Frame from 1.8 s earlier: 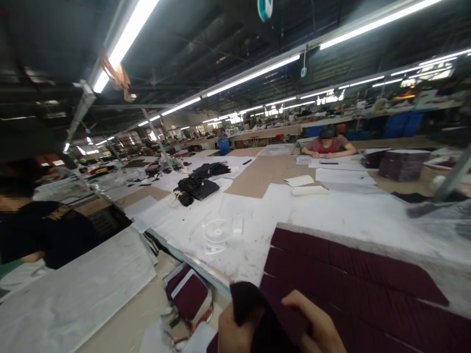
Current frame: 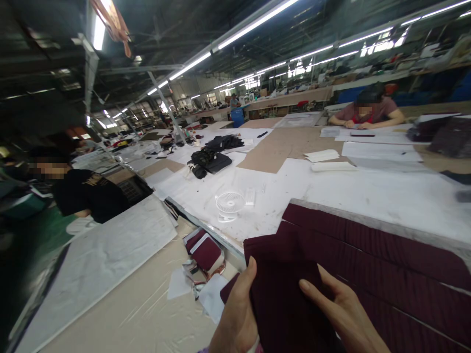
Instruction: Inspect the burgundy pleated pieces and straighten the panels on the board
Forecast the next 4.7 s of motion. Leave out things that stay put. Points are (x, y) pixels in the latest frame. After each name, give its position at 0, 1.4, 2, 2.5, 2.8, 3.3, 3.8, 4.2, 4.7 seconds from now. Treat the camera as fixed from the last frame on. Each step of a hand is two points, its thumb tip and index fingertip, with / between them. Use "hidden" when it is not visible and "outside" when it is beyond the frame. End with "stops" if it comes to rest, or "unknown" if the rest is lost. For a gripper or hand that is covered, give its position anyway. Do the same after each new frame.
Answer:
stack of burgundy fabric pieces: (287, 299) (283, 289) (278, 283) (271, 270) (274, 272) (276, 282) (278, 284) stops
left hand: (258, 260)/(270, 251) (252, 251)/(264, 245) (251, 251)/(262, 244) (245, 245)/(251, 238) (247, 244)/(257, 238) (250, 246)/(269, 247) (251, 249)/(266, 246) (246, 249)/(270, 245) (250, 258)/(262, 247)
right hand: (299, 279)/(290, 265) (302, 277)/(290, 263) (293, 268)/(289, 261) (302, 256)/(301, 250) (299, 265)/(294, 255) (286, 269)/(287, 275) (291, 267)/(285, 257) (292, 270)/(285, 257) (291, 272)/(283, 258)

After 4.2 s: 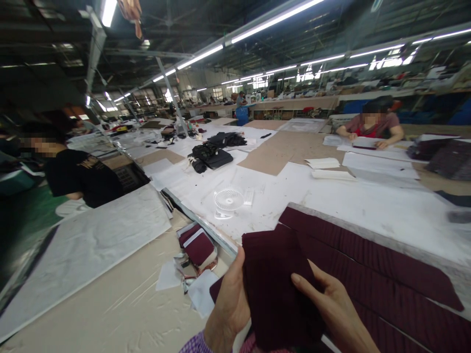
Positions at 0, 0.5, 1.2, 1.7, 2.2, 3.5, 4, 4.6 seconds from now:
stack of burgundy fabric pieces: (281, 289) (278, 290) (279, 290) (273, 286) (276, 288) (268, 279) (272, 288) (270, 286)
left hand: (247, 248)/(271, 246) (251, 257)/(262, 248) (248, 256)/(264, 250) (267, 272)/(269, 255) (277, 281)/(280, 263) (259, 270)/(258, 253) (263, 280)/(262, 256) (263, 277)/(265, 259)
right hand: (292, 274)/(284, 260) (291, 275)/(282, 261) (289, 275)/(281, 266) (287, 271)/(287, 257) (274, 272)/(271, 265) (284, 275)/(287, 289) (288, 277)/(289, 260) (284, 281)/(274, 266)

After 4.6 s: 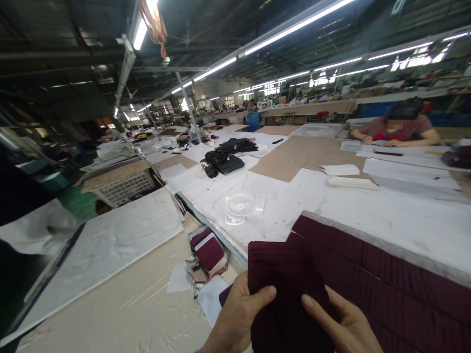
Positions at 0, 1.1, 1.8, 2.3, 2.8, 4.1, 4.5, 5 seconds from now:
left hand: (280, 288)/(281, 269) (253, 257)/(262, 246) (247, 251)/(262, 245) (244, 250)/(258, 243) (250, 254)/(270, 251) (272, 291)/(275, 266) (271, 287)/(274, 268) (272, 285)/(273, 267)
right hand: (302, 294)/(291, 277) (302, 294)/(289, 273) (301, 290)/(290, 267) (305, 295)/(298, 277) (295, 292)/(286, 283) (302, 287)/(304, 262) (295, 285)/(294, 282) (296, 281)/(297, 286)

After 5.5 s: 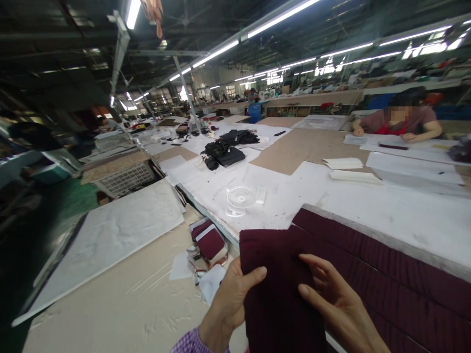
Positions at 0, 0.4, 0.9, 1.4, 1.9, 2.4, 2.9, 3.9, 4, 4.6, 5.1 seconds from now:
stack of burgundy fabric pieces: (280, 291) (279, 289) (282, 289) (280, 292) (277, 288) (275, 286) (273, 282) (277, 291) (279, 292) (277, 289) (375, 296)
left hand: (271, 270)/(270, 253) (271, 271)/(270, 254) (274, 275)/(273, 253) (273, 279)/(272, 256) (270, 276)/(268, 254) (268, 274)/(266, 251) (268, 268)/(267, 249) (255, 260)/(263, 247) (272, 282)/(269, 254) (270, 274)/(267, 251) (315, 266)/(303, 253)
right hand: (301, 278)/(300, 257) (298, 283)/(296, 266) (296, 272)/(301, 275) (295, 277)/(297, 262) (296, 272)/(300, 284) (294, 274)/(294, 259) (287, 273)/(280, 264) (288, 276)/(284, 270) (288, 276)/(286, 270) (293, 273)/(286, 265) (401, 284)/(390, 284)

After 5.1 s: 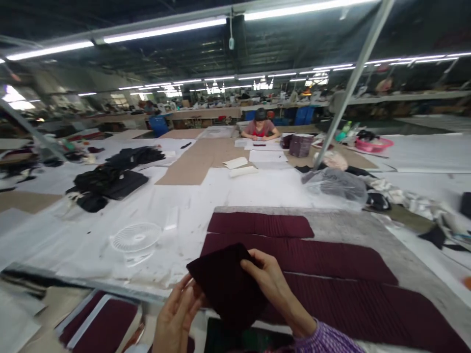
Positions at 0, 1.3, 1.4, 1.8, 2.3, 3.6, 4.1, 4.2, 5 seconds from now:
stack of burgundy fabric pieces: (230, 284) (314, 225) stops
left hand: (194, 286)/(192, 274) (251, 260)/(242, 249) stops
right hand: (241, 262)/(240, 264) (299, 217)/(301, 220) (299, 218)/(301, 219) (298, 218)/(299, 218) (299, 218)/(298, 217) (298, 217)/(298, 214) (300, 217)/(295, 211) (300, 217)/(292, 213) (299, 217)/(295, 216)

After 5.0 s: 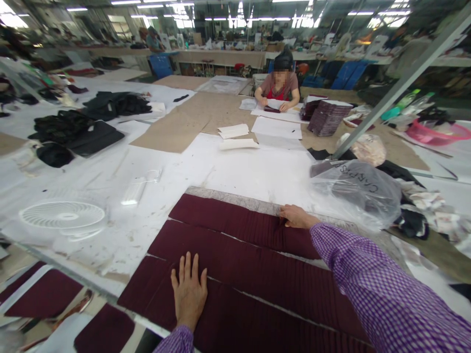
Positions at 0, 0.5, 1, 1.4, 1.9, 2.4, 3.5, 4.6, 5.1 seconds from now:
right hand: (287, 224)/(283, 221) (286, 225)/(288, 223) (287, 224)/(288, 223) (286, 225)/(288, 224) (289, 223)/(289, 216) (282, 234)/(287, 225) (309, 224)/(314, 222) (308, 225)/(312, 225) (308, 227)/(311, 223)

